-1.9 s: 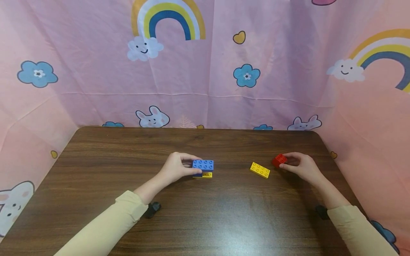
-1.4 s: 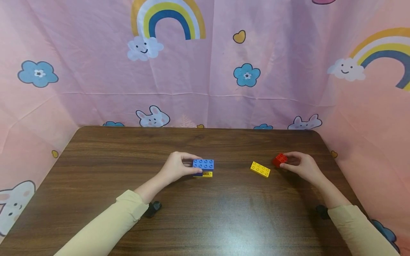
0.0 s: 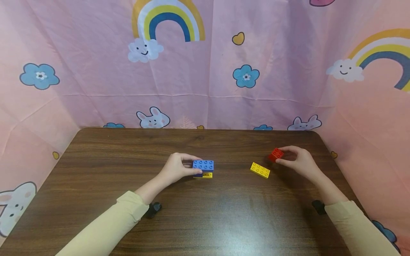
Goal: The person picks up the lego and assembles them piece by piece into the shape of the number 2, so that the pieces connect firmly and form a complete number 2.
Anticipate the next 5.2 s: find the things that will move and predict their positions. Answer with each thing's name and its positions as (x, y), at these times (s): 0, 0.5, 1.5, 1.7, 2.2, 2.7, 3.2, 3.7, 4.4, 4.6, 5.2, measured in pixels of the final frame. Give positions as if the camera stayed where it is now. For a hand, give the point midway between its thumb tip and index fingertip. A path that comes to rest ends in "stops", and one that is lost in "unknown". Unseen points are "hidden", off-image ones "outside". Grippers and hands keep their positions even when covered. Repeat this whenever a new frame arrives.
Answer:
red square lego brick: (275, 155) (272, 156) (260, 156) (258, 155) (250, 152) (240, 151) (233, 152) (225, 152) (217, 154) (214, 155) (211, 159)
right hand: (271, 155) (268, 156) (255, 156) (253, 155) (245, 152) (235, 152) (228, 152) (222, 152) (212, 153) (210, 154) (207, 157)

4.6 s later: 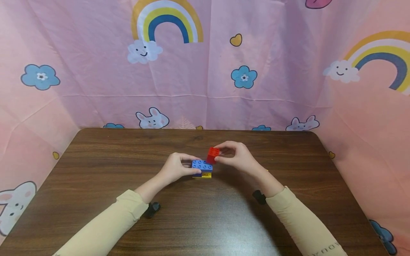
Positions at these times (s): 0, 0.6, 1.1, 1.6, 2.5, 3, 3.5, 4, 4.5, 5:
right hand: (208, 154) (205, 157) (203, 160) (201, 160) stops

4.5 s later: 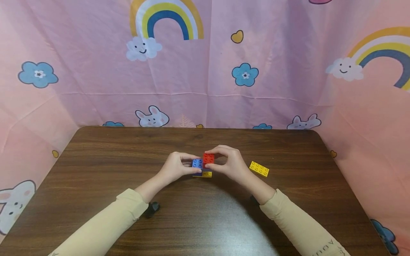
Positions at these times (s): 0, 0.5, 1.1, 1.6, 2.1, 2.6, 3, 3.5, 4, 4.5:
right hand: (199, 160) (199, 159) (200, 160) (199, 162) (199, 162) (201, 164) (203, 165) stops

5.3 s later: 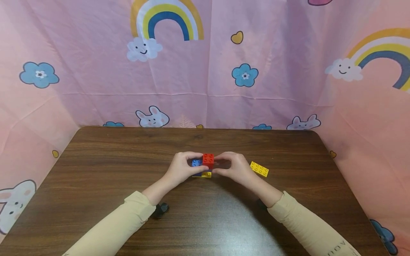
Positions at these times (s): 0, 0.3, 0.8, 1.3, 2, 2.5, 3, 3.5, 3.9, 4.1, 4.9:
right hand: (206, 165) (210, 162) (221, 157) (236, 153) (251, 156) (254, 162) (254, 165) (254, 168) (253, 169) stops

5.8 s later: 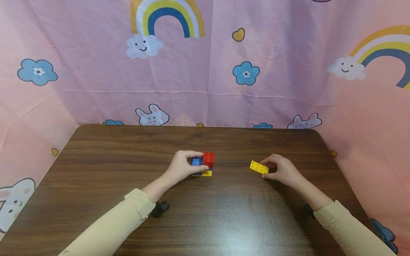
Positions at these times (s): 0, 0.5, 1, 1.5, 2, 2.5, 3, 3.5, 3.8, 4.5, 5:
yellow long lego brick: (259, 168) (259, 168) (259, 166) (256, 162) (251, 159) (245, 155) (237, 150) (228, 147) (223, 146) (212, 147) (206, 151)
right hand: (255, 170) (256, 170) (255, 168) (252, 165) (248, 162) (241, 158) (233, 153) (225, 150) (220, 149) (209, 149) (204, 153)

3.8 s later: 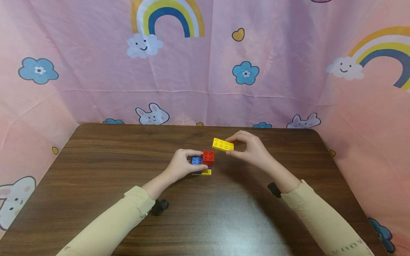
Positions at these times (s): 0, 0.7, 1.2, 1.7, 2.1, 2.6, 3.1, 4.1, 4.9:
yellow long lego brick: (223, 145) (212, 147) (206, 150) (203, 153) stops
right hand: (220, 148) (209, 148) (204, 152) (201, 154) stops

